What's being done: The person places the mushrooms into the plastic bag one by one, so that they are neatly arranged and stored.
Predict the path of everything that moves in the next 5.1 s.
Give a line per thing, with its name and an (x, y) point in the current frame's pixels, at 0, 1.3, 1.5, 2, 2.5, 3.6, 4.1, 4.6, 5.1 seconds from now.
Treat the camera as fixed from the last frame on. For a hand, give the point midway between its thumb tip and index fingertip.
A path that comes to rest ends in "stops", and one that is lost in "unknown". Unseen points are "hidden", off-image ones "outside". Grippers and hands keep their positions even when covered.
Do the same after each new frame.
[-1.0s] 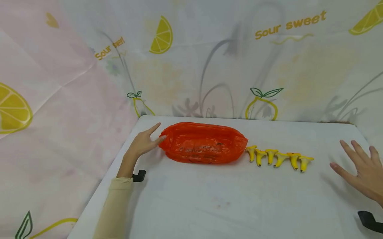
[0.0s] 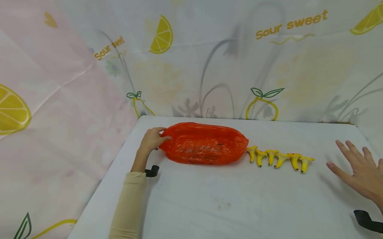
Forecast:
yellow chanterelle mushroom: (305, 163) (305, 163) (305, 163) (305, 163) (306, 163) (310, 157) (280, 145) (249, 135) (225, 131)

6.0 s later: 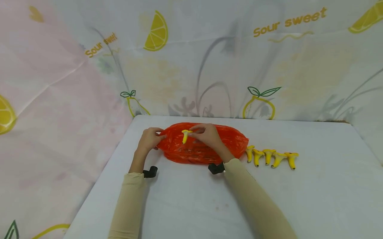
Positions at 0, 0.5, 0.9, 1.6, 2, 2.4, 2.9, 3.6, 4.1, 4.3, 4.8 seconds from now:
yellow chanterelle mushroom: (186, 135) (180, 139) stops
right hand: (186, 133) (179, 137) (177, 137) (184, 137) (196, 132) (213, 129) (244, 130) (275, 143) (285, 151) (287, 153) (292, 156)

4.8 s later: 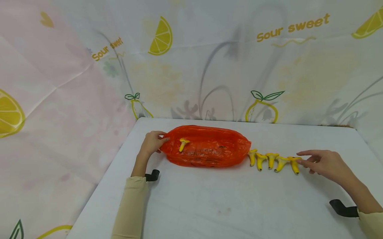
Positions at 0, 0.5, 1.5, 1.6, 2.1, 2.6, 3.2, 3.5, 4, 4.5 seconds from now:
yellow chanterelle mushroom: (294, 164) (294, 164) (296, 155) (294, 153) (278, 144) (259, 137) (238, 133) (228, 133) (210, 138) (200, 139)
right hand: (295, 160) (294, 162) (299, 153) (297, 151) (281, 142) (260, 135) (240, 130) (228, 131) (209, 135) (198, 137)

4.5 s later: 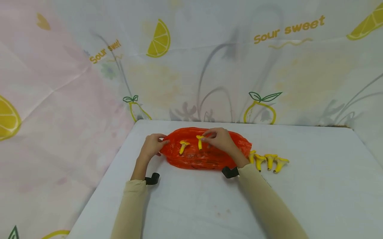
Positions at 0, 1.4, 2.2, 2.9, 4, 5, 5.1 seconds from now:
yellow chanterelle mushroom: (200, 141) (186, 146) stops
right hand: (198, 139) (186, 145) (203, 136) (230, 133) (262, 145) (280, 163) (282, 165)

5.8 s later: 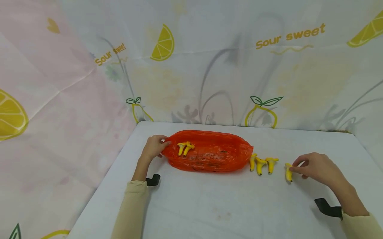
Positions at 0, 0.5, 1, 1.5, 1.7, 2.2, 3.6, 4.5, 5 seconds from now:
yellow chanterelle mushroom: (288, 172) (284, 160) (274, 149) (257, 144) (249, 141) (232, 141) (201, 146) (196, 149) (197, 149)
right hand: (290, 170) (286, 159) (277, 148) (260, 141) (252, 139) (233, 139) (201, 144) (196, 146) (197, 147)

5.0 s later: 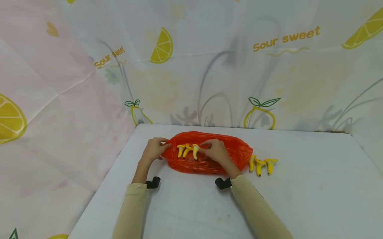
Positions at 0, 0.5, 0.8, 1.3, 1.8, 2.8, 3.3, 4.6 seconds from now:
right hand: (196, 149) (206, 144) (216, 141) (235, 142) (253, 148) (267, 162) (269, 164) (273, 162)

